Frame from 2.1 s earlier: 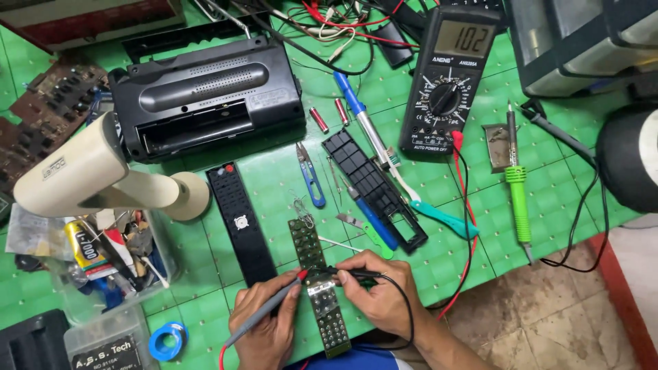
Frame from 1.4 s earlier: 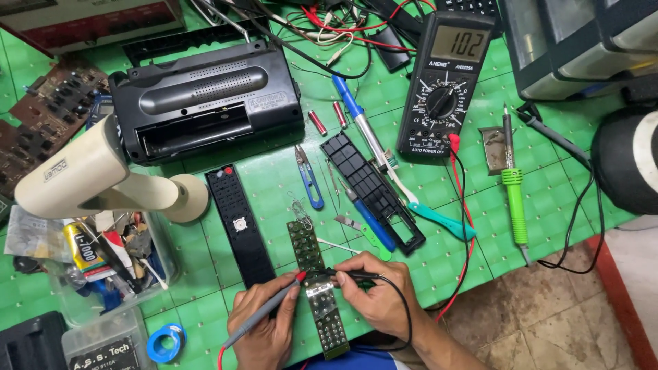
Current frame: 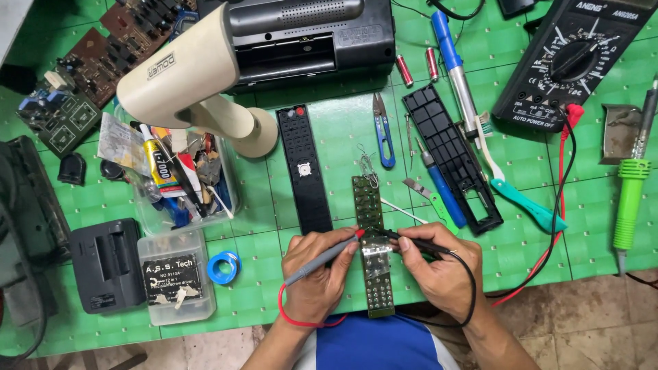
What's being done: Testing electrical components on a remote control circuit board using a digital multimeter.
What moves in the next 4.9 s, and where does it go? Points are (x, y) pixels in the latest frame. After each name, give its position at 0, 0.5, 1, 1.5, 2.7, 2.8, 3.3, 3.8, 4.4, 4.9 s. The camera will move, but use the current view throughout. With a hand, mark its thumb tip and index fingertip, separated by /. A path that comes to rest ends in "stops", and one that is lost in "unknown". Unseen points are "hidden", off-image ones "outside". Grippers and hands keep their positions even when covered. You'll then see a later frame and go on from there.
grey and red multimeter probe: (323, 258) (323, 258) (323, 258) (322, 258) (323, 258) (323, 258) (323, 257) (322, 258) (324, 257) (338, 245)
left hand: (355, 242)/(355, 233) (356, 242)/(355, 233) (358, 243)/(357, 236) (355, 242)/(355, 233) (357, 242)/(356, 233) (356, 243)/(355, 234) (357, 241)/(355, 233) (354, 242)/(355, 234) (355, 241)/(356, 234) (369, 233)/(368, 226)

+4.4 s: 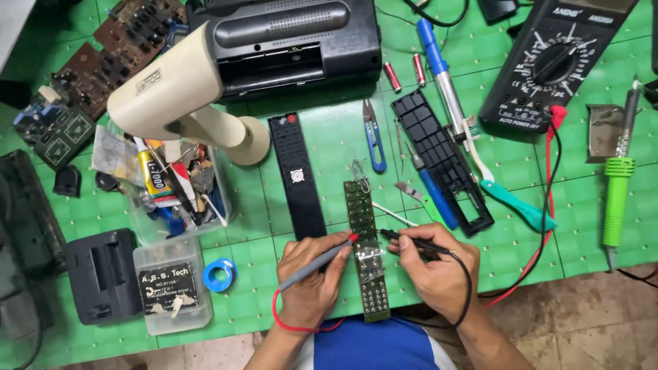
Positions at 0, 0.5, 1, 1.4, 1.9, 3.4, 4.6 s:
grey and red multimeter probe: (318, 262) (331, 249) (329, 248) (314, 261) (310, 277) (294, 284) (293, 278)
black multimeter probe: (415, 243) (414, 242) (413, 241) (417, 246) (410, 243) (390, 245) (385, 246)
left hand: (348, 246)/(349, 238) (362, 237)/(361, 230) (360, 235)/(360, 228) (348, 244)/(345, 234) (343, 259)/(341, 248) (320, 264)/(318, 254) (321, 258)/(321, 252)
right hand: (401, 236)/(400, 235) (400, 236)/(399, 235) (400, 237)/(400, 234) (403, 238)/(402, 238) (399, 242)/(397, 234) (375, 245)/(372, 238) (370, 244)/(370, 242)

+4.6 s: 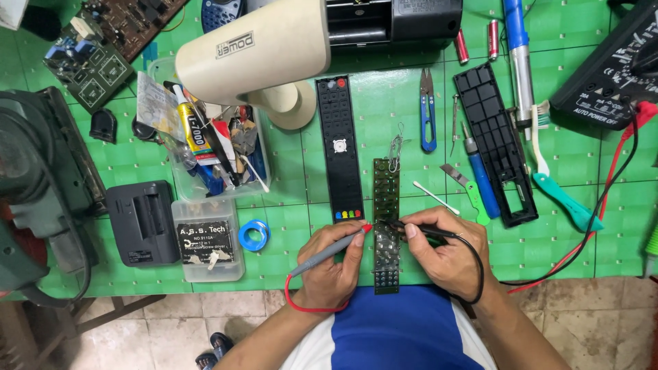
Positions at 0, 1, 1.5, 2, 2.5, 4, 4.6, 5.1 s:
grey and red multimeter probe: (330, 250) (334, 253) (332, 254) (334, 252) (332, 241) (306, 203) (312, 240) (326, 234)
black multimeter probe: (424, 229) (425, 230) (427, 231) (451, 214) (447, 214) (454, 253) (437, 234) (443, 221)
long green remote control circuit board: (387, 226) (387, 226) (387, 226) (400, 211) (401, 224) (396, 226) (385, 227) (388, 219)
left hand: (360, 235)/(359, 228) (361, 236)/(362, 231) (363, 235)/(365, 231) (365, 235)/(365, 230) (363, 217)/(361, 207) (341, 187)/(338, 184) (346, 228)/(346, 219) (358, 223)/(358, 220)
right hand: (410, 226)/(408, 223) (409, 225)/(407, 222) (411, 225)/(405, 223) (439, 211)/(420, 198) (441, 214)/(425, 205) (417, 257)/(431, 230) (404, 238)/(414, 211) (417, 230)/(420, 203)

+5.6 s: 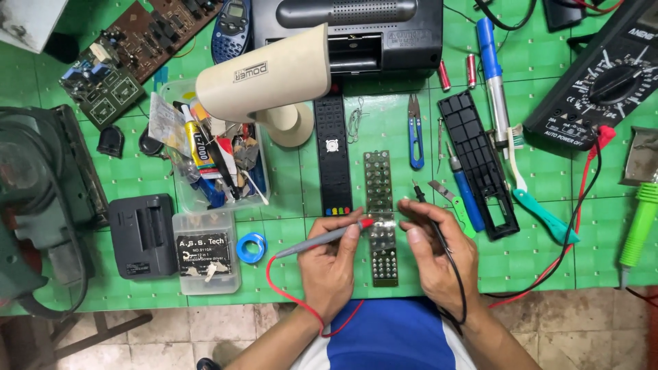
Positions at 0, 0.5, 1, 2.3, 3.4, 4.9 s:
grey and red multimeter probe: (324, 238) (319, 229) (327, 217) (349, 213) (353, 214) (354, 215)
black multimeter probe: (433, 222) (447, 224) (435, 222) (428, 223) stops
left hand: (355, 228)/(356, 223) (353, 215)/(352, 207) (358, 207)/(356, 197) (380, 198)/(379, 194) (384, 202)/(382, 200) (383, 205)/(383, 200)
right hand: (411, 231)/(411, 206) (438, 219)/(430, 208) (426, 214)/(423, 210) (420, 211)/(415, 206) (421, 209)/(414, 206) (419, 215)/(417, 208)

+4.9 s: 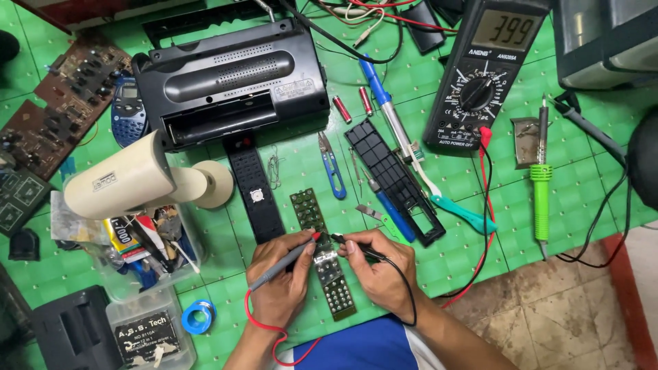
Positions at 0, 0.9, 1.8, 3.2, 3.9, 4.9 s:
grey and red multimeter probe: (285, 261) (278, 258) (275, 259) (274, 260) (276, 261) (264, 324)
black multimeter probe: (359, 249) (361, 249) (358, 252) (356, 253) (357, 251) (392, 246)
left hand: (311, 244)/(310, 238) (299, 243)/(299, 233) (295, 245)/(295, 236) (298, 247)/(300, 239) (297, 247)/(297, 239) (261, 282)/(264, 270)
right hand: (348, 244)/(346, 237) (347, 244)/(345, 238) (344, 249)/(342, 241) (343, 250)/(339, 242) (345, 248)/(341, 241) (374, 236)/(367, 231)

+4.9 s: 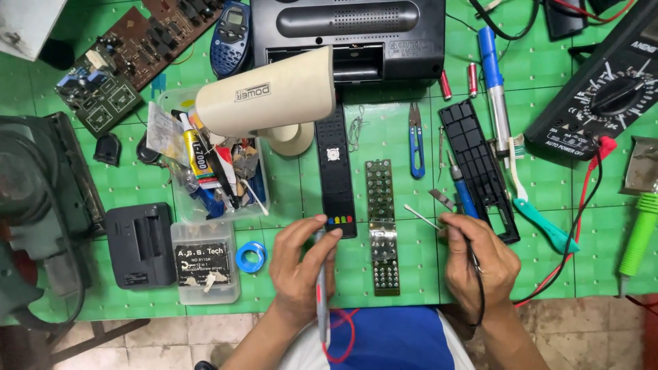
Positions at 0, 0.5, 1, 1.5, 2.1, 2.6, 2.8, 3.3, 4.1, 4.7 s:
grey and red multimeter probe: (321, 283) (335, 291) (319, 257) (305, 229) (306, 203) (298, 200) (300, 194) (297, 199) stops
black multimeter probe: (468, 241) (446, 215) (450, 194) (453, 164) (451, 178) stops
long green remote control circuit board: (382, 228) (382, 228) (382, 228) (382, 228) (382, 228) (382, 228) (382, 228) (382, 229) (390, 226) (397, 233)
left hand: (331, 241)/(336, 230) (330, 259)/(337, 246) (325, 244)/(315, 231) (309, 222)/(324, 199) (317, 198)/(319, 179) (303, 212)/(313, 189) (291, 224)/(307, 200) (343, 250)/(340, 244) (374, 243)/(397, 232) (378, 246)/(401, 242)
right hand: (453, 225)/(446, 218) (410, 226)/(422, 201) (470, 221)/(438, 178) (455, 190)/(441, 137) (473, 189)/(431, 149) (439, 264)/(443, 238) (409, 271)/(415, 249) (394, 242)/(395, 249) (398, 246)/(398, 250) (382, 249)/(398, 229)

